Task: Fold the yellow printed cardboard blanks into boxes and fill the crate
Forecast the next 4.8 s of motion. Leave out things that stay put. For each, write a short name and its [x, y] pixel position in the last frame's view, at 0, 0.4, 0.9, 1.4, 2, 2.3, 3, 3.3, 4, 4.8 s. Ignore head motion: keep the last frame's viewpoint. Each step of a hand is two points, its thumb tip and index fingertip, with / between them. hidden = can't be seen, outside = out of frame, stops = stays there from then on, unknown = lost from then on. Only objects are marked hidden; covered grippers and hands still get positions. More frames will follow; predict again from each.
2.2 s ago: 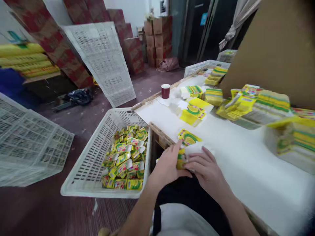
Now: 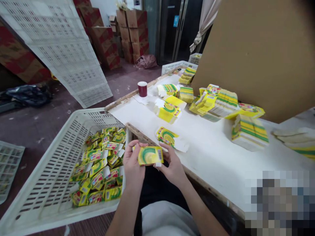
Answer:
yellow printed cardboard box: [168, 137] [168, 137] [165, 139] [166, 138] [148, 157] [147, 155] [150, 154] [154, 159] [155, 155] [151, 160]
left hand: [137, 144]/[136, 142] [118, 144]/[114, 140] [162, 151]/[160, 147] [156, 150]/[155, 147] [146, 150]/[154, 146] [142, 146]/[148, 143] [142, 149]/[150, 141] [153, 158]/[161, 152] [150, 153]/[157, 150] [142, 147]/[152, 150]
right hand: [156, 164]/[160, 144] [175, 145]/[171, 138] [174, 148]/[172, 139] [173, 147]/[171, 144] [157, 171]/[163, 164] [150, 177]/[157, 162] [158, 168]/[163, 157] [156, 171]/[164, 166] [159, 170]/[161, 164] [148, 184]/[150, 164]

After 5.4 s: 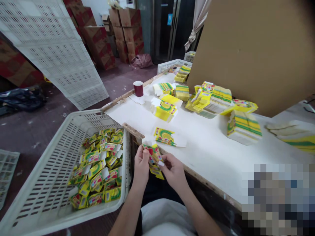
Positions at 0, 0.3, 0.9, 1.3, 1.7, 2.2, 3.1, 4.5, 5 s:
yellow printed cardboard box: [154, 157] [158, 156] [163, 155] [164, 166] [162, 164] [160, 157] hidden hidden hidden
yellow printed cardboard box: [165, 137] [165, 137] [165, 137] [165, 137] [165, 137] [165, 137] [164, 137] [158, 157] [166, 165]
left hand: [148, 149]/[150, 148] [145, 150]/[141, 143] [167, 166]/[160, 148] [170, 172]/[166, 151] [167, 170]/[166, 155] [160, 167]/[156, 150] unknown
right hand: [158, 165]/[157, 164] [168, 160]/[163, 157] [170, 154]/[177, 136] [164, 158]/[159, 148] [163, 167]/[158, 149] [170, 162]/[163, 154] [172, 143]/[169, 136] [170, 160]/[161, 160] [167, 158]/[161, 146]

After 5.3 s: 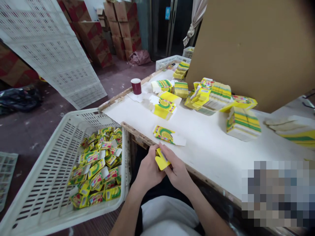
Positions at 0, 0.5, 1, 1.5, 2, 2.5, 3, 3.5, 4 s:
yellow printed cardboard box: [161, 159] [159, 156] [155, 155] [154, 154] hidden hidden hidden hidden hidden
yellow printed cardboard box: [165, 134] [165, 134] [165, 134] [165, 134] [165, 134] [166, 134] [170, 128] [160, 119] [172, 117]
left hand: [165, 165]/[161, 146] [162, 163]/[156, 149] [158, 162]/[154, 148] [153, 161]/[150, 147] [134, 149]/[125, 141] [149, 152]/[147, 146] [156, 145]/[155, 140] [150, 122]/[155, 123] [162, 128]/[163, 121]
right hand: [162, 164]/[160, 144] [167, 159]/[160, 152] [163, 158]/[153, 150] [155, 161]/[160, 136] [173, 143]/[170, 134] [172, 142]/[172, 136] [173, 141]/[175, 138] [159, 147]/[164, 141] [168, 138]/[171, 135]

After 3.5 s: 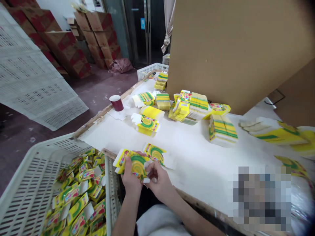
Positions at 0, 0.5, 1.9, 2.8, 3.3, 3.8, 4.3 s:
yellow printed cardboard box: [134, 165] [147, 159] [146, 157] [143, 150] [139, 154] hidden hidden
yellow printed cardboard box: [156, 153] [156, 153] [156, 153] [156, 153] [156, 153] [156, 153] [145, 150]
left hand: [129, 156]/[136, 153] [143, 160]/[145, 149] [154, 167]/[148, 149] [133, 152]/[132, 145] [121, 153]/[126, 149] [94, 163]/[77, 159] [127, 158]/[124, 154]
right hand: [144, 181]/[148, 172] [152, 167]/[155, 163] [156, 156]/[158, 138] [151, 160]/[150, 145] [145, 167]/[143, 152] [159, 161]/[151, 153] [161, 154]/[153, 148]

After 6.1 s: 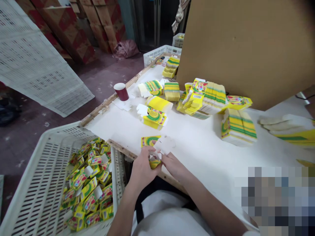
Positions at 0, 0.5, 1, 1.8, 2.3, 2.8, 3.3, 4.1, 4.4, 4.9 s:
yellow printed cardboard box: [155, 161] [156, 160] [153, 153] [149, 154] [112, 151] [80, 155] stops
yellow printed cardboard box: [151, 141] [151, 141] [151, 141] [151, 141] [151, 141] [150, 144] [134, 154] [147, 146] [149, 155] [153, 160]
left hand: [160, 163]/[155, 150] [157, 166]/[158, 156] [152, 161]/[150, 146] [150, 160]/[147, 147] [122, 156]/[105, 148] [137, 154]/[125, 143] [113, 151]/[133, 147] [136, 153]/[119, 139] [152, 162]/[146, 146] [156, 164]/[153, 149]
right hand: [156, 153]/[150, 147] [152, 163]/[150, 146] [160, 159]/[156, 138] [161, 157]/[149, 154] [156, 153]/[155, 135] [163, 149]/[160, 138] [143, 173]/[144, 153] [162, 150]/[156, 149] [159, 153]/[160, 140] [153, 157]/[152, 139]

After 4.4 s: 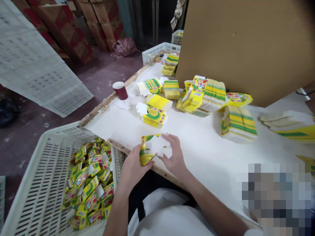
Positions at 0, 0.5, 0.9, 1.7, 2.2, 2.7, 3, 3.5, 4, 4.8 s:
yellow printed cardboard box: [148, 153] [153, 158] [151, 154] [75, 159] hidden hidden hidden hidden hidden hidden
yellow printed cardboard box: [149, 138] [149, 138] [149, 138] [149, 138] [148, 142] [142, 150] [141, 148] [153, 163] [154, 164] [150, 160]
left hand: [152, 160]/[145, 145] [156, 162]/[153, 147] [151, 159]/[145, 147] [102, 157]/[66, 157] [140, 155]/[132, 144] [134, 148]/[137, 141] [134, 151]/[128, 140] [159, 162]/[153, 145] [157, 164]/[156, 148] [154, 162]/[150, 148]
right hand: [158, 151]/[159, 138] [153, 155]/[151, 138] [161, 156]/[150, 144] [162, 147]/[158, 137] [157, 149]/[159, 139] [149, 160]/[150, 151] [161, 148]/[158, 148] [160, 151]/[163, 132] [158, 148]/[154, 137] [165, 157]/[153, 154]

